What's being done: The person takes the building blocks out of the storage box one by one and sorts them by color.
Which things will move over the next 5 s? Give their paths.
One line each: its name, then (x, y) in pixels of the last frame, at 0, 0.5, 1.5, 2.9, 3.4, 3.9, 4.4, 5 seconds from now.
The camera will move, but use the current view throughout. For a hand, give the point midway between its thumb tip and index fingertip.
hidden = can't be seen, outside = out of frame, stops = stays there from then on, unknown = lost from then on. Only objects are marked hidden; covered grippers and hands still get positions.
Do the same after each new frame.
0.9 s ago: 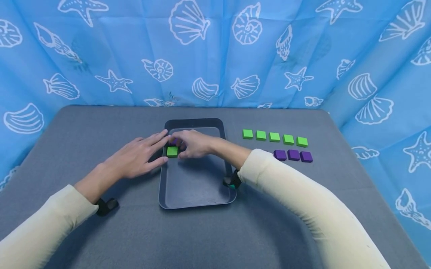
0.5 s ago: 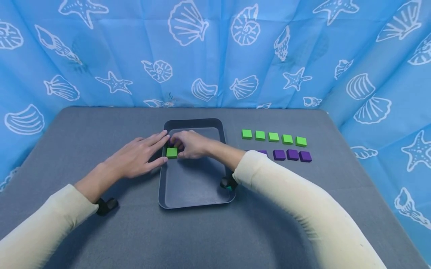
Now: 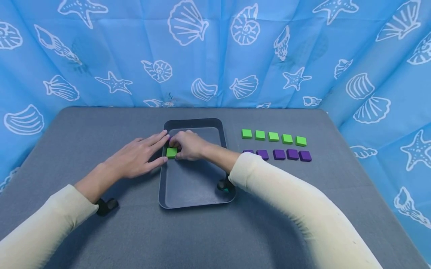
green square block: (172, 152) (180, 154) (241, 134) (313, 136) (315, 145) stops
right hand: (176, 152) (184, 152) (247, 134) (318, 135) (321, 143) (320, 140) (296, 120) (250, 118)

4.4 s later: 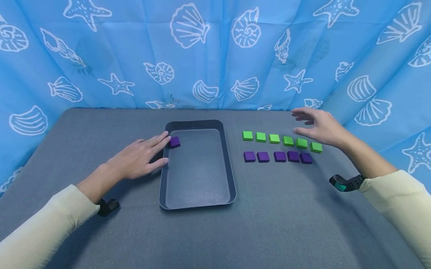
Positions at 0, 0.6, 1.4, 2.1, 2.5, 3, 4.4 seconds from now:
purple square block: (174, 142) (174, 142) (174, 142) (174, 142) (174, 142) (174, 142) (214, 143)
right hand: (296, 122) (251, 119) (206, 130) (187, 134) (183, 134) (178, 137) (219, 138)

